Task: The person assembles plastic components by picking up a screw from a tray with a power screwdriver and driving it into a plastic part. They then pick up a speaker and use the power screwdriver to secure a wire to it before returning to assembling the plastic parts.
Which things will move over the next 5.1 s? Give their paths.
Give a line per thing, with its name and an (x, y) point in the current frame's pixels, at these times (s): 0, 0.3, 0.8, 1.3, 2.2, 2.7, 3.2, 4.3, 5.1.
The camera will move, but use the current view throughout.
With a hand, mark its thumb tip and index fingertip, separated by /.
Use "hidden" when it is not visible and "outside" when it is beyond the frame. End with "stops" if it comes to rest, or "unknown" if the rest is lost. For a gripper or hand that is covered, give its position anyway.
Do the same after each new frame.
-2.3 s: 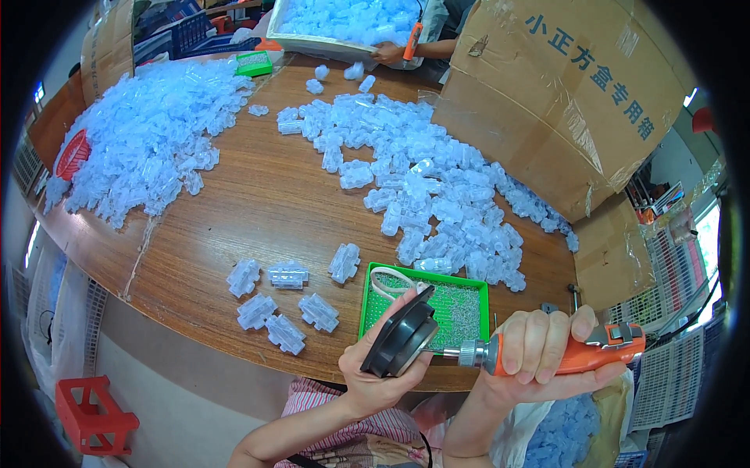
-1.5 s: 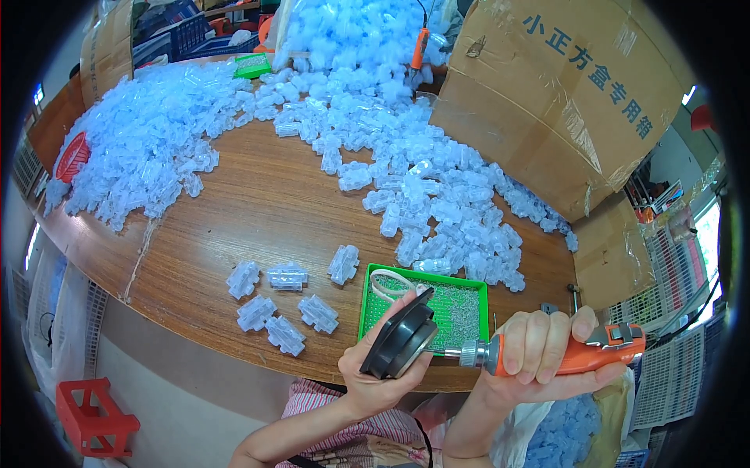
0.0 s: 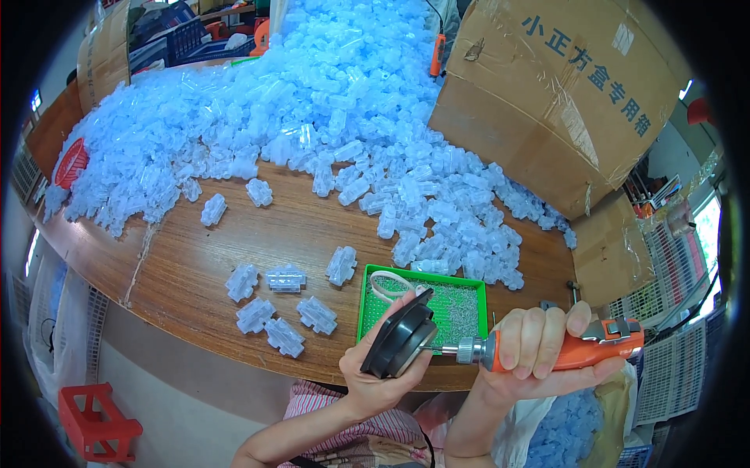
right hand: (624, 362)/(582, 322) (619, 356)/(583, 307) (619, 364)/(586, 310) (620, 363)/(589, 306) (616, 355)/(569, 309) (619, 356)/(578, 310) (621, 352)/(574, 320) stops

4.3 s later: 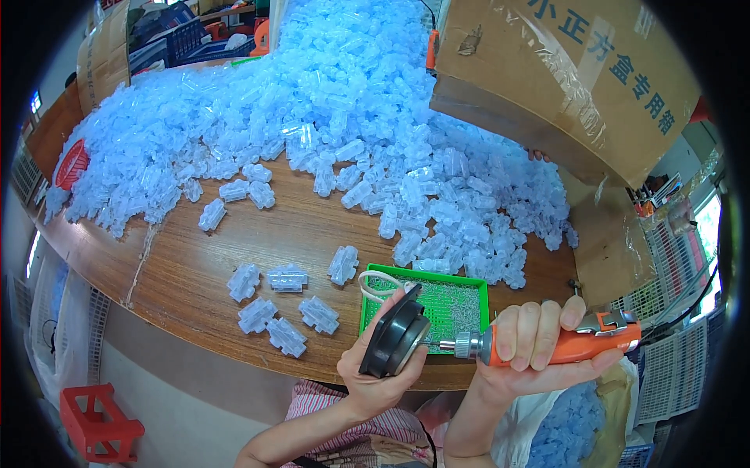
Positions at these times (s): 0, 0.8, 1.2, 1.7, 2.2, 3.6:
black speaker with white cord: (395, 335) (395, 337) (395, 337) (393, 338) (348, 316) (566, 359)
orange power screwdriver: (557, 342) (557, 343) (557, 344) (555, 345) (539, 254) (502, 214)
left hand: (422, 347)/(389, 295) (422, 351)/(390, 297) (421, 350)/(389, 298) (420, 353)/(387, 299) (360, 321)/(348, 298) (589, 325)/(576, 340)
right hand: (622, 349)/(573, 322) (621, 354)/(574, 319) (624, 353)/(574, 324) (622, 353)/(573, 324) (575, 274)/(504, 231) (589, 349)/(563, 343)

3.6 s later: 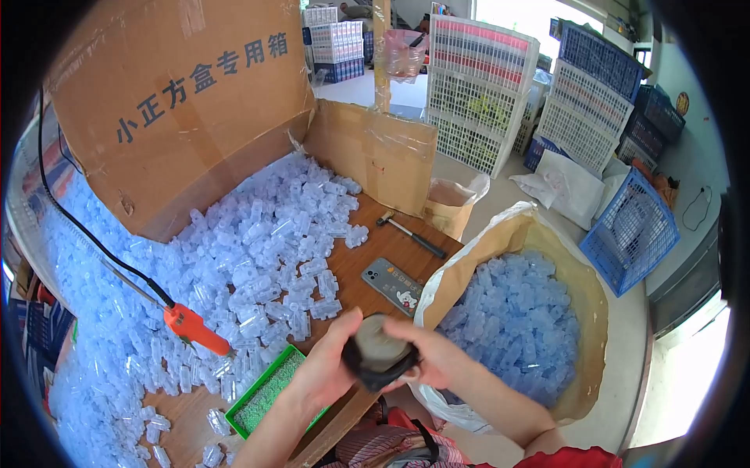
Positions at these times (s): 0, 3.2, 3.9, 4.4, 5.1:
translucent blue plastic part: (218, 422) (216, 419) (253, 441) (263, 448) (214, 415)
left hand: (359, 314)/(383, 315) (226, 424)/(197, 415) (254, 460)/(204, 434) (266, 466)/(239, 442) outside/(200, 457)
right hand: (394, 318)/(373, 331) (290, 422)/(290, 419) (263, 430)/(257, 417) (270, 448)/(257, 431) (208, 417)/(204, 401)

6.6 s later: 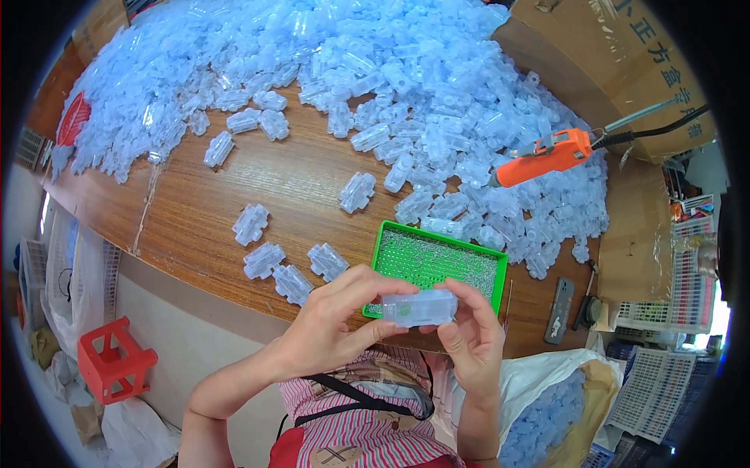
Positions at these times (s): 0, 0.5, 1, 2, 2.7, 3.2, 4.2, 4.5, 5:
orange power screwdriver: (544, 158) (544, 158) (544, 158) (544, 158) (544, 158) (544, 158) (548, 180) (539, 233) (520, 315)
translucent blue plastic part: (420, 308) (430, 320) (427, 322) (428, 321) (388, 364) (372, 371) (381, 357) (381, 353) (383, 348)
left hand: (395, 326)/(409, 289) (403, 339)/(422, 298) (404, 341)/(415, 307) (411, 337)/(412, 283) (388, 366)/(394, 346) (372, 371)/(374, 360) (379, 356)/(384, 350) (379, 349)/(386, 346) (379, 345)/(386, 343)
right hand: (442, 325)/(448, 284) (438, 341)/(452, 305) (435, 344)/(447, 311) (440, 342)/(456, 289) (458, 313)/(451, 298) (437, 302)/(425, 290) (552, 182)/(568, 165) (517, 194)/(526, 173) (529, 262)/(506, 207)

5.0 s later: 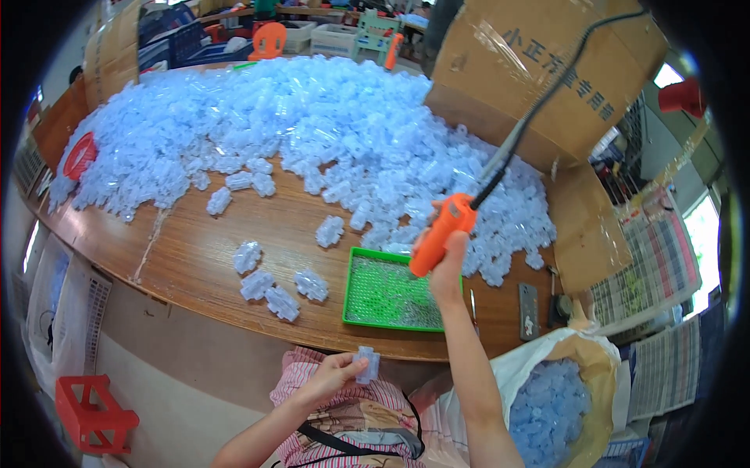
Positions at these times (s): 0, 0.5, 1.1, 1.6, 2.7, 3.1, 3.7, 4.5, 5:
orange power screwdriver: (443, 235) (422, 255) (398, 269) (395, 269) (400, 317) (394, 329) (400, 281) (393, 276) (394, 288)
left hand: (362, 360)/(369, 362) (366, 363)/(374, 363) (366, 366)/(372, 365) (366, 367)/(372, 366) (366, 364)/(372, 362) (366, 365)/(372, 363) (364, 367)/(370, 363) (356, 375)/(354, 369) (364, 368)/(365, 363)
right hand: (454, 227)/(434, 205) (420, 254)/(409, 244) (412, 273)/(390, 263) (419, 274)/(393, 263) (427, 343)/(392, 316) (393, 357)/(377, 328) (463, 287)/(410, 267) (433, 279)/(394, 268) (456, 305)/(403, 277)

